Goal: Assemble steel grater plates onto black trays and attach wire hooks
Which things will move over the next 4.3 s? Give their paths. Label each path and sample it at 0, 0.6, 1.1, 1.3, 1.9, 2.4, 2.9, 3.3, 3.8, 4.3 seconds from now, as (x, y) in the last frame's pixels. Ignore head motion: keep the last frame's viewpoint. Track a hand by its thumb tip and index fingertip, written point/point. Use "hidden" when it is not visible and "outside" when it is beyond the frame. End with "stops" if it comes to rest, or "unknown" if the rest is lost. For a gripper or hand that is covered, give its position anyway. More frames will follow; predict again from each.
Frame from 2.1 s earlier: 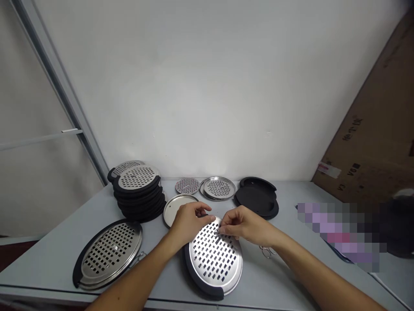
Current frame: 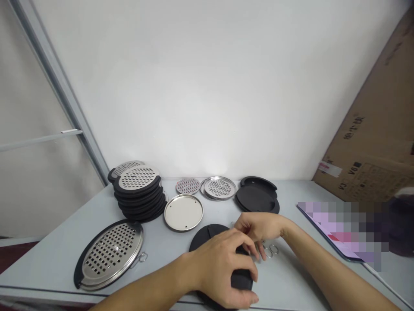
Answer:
wire hook: hidden (234, 225) (219, 213) (218, 211) (221, 215) (218, 218) (215, 226) (215, 227) (216, 228) (218, 229)
left hand: (259, 306)/(256, 281) outside/(253, 294) (218, 213)/(222, 214) (214, 207)/(217, 208) (217, 211)/(221, 212) (216, 218)/(218, 218) (211, 225)/(214, 227) (210, 228)/(213, 229) (213, 244)/(215, 231) (213, 240)/(215, 228)
right hand: (247, 252)/(244, 253) (236, 222)/(235, 225) (222, 212)/(220, 214) (222, 211)/(220, 211) (222, 210)/(222, 217) (221, 219)/(221, 221) (223, 228)/(217, 230) (224, 229)/(219, 234) (228, 230)/(222, 234) (229, 232)/(224, 236)

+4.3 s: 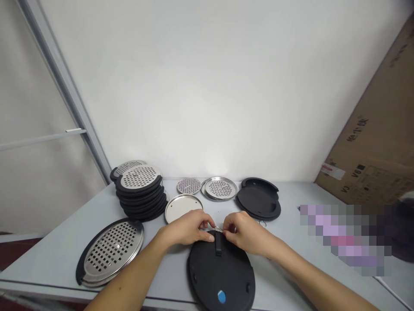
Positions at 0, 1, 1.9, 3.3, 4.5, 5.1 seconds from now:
left hand: (214, 241)/(215, 228) (215, 229)/(215, 233) (211, 230)/(214, 234) (212, 232)/(215, 238) (219, 231)/(218, 234) (220, 231)/(219, 234)
right hand: (230, 232)/(224, 237) (232, 232)/(221, 235) (229, 233)/(223, 238) (231, 239)/(228, 246) stops

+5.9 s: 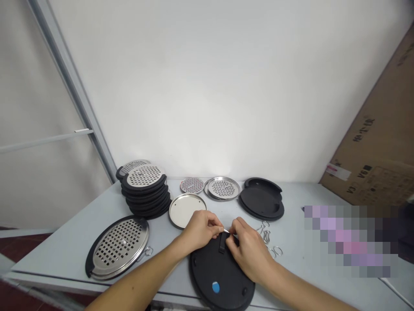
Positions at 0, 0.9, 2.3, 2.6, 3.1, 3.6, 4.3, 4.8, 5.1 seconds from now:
black tray with steel grater plate: (222, 270) (221, 268) (221, 264) (219, 261) (219, 267) stops
wire hook: (226, 231) (226, 227) (224, 226) (219, 224) stops
left hand: (224, 229)/(224, 232) (222, 223)/(224, 227) (220, 222)/(224, 226) (216, 221)/(220, 225) (209, 224)/(218, 226) (211, 223)/(219, 226) (209, 224)/(216, 229) stops
right hand: (233, 235)/(233, 238) (232, 230)/(230, 233) (232, 229)/(228, 233) (228, 225)/(221, 227) (228, 228)/(223, 232) (229, 230)/(223, 232) (229, 230)/(225, 233) (229, 231)/(227, 235) (229, 232)/(228, 237)

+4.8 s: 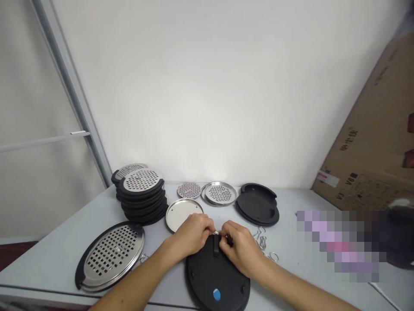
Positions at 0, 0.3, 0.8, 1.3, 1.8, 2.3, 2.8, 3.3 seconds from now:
black tray with steel grater plate: (218, 273) (217, 273) (217, 274) (217, 273) (217, 273) (219, 273) (217, 273) (223, 264)
wire hook: (217, 232) (217, 232) (221, 234) (220, 232) (221, 226) (216, 217) (216, 225) (211, 214)
left hand: (208, 231)/(215, 235) (208, 231)/(215, 237) (213, 234)/(219, 240) (213, 231)/(220, 237) (213, 227)/(224, 225) (222, 222)/(225, 229) (220, 217)/(221, 224) (212, 205)/(217, 211)
right hand: (227, 237)/(224, 241) (227, 238)/(225, 243) (228, 238)/(228, 242) (229, 236)/(226, 238) (228, 226)/(225, 225) (215, 214)/(215, 213) (222, 237)/(216, 233) (223, 212)/(216, 221)

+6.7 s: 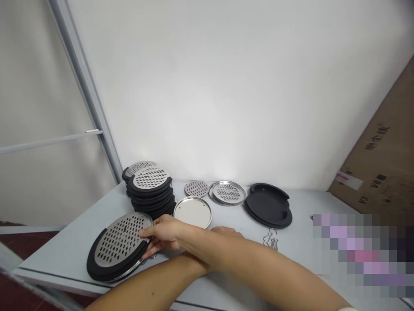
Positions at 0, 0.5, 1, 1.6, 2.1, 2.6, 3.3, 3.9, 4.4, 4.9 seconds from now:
plain round steel plate: (193, 214) (193, 214) (193, 214) (193, 214) (193, 214) (194, 213) (202, 217) (223, 245) (233, 256) (233, 261)
right hand: (136, 233)/(144, 237) (142, 235)/(156, 247) (217, 203)/(222, 216) (223, 242)/(229, 252) (224, 239)/(228, 248) (223, 235)/(226, 243) (225, 214)/(222, 224) (237, 230)/(232, 230) (242, 229)/(236, 230) (235, 228)/(228, 226)

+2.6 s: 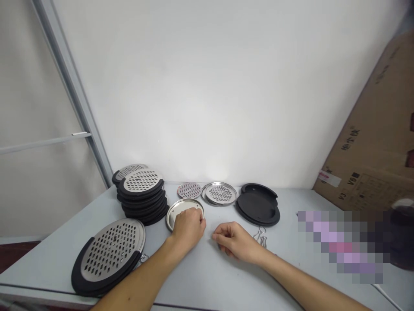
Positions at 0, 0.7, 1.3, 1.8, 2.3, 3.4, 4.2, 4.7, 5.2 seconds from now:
plain round steel plate: (186, 215) (193, 219) (213, 246) (223, 256) (223, 261) stops
left hand: (201, 219)/(200, 223) (211, 220)/(212, 224) (206, 214)/(210, 214) (209, 223)/(212, 230) (209, 228)/(216, 227) (216, 232)/(216, 229) (210, 211)/(201, 204) (207, 207)/(197, 199) (202, 203)/(197, 187)
right hand: (213, 236)/(217, 243) (216, 215)/(212, 225) (227, 230)/(222, 230) (232, 229)/(226, 230) (226, 228)/(219, 226) (226, 230)/(221, 231) stops

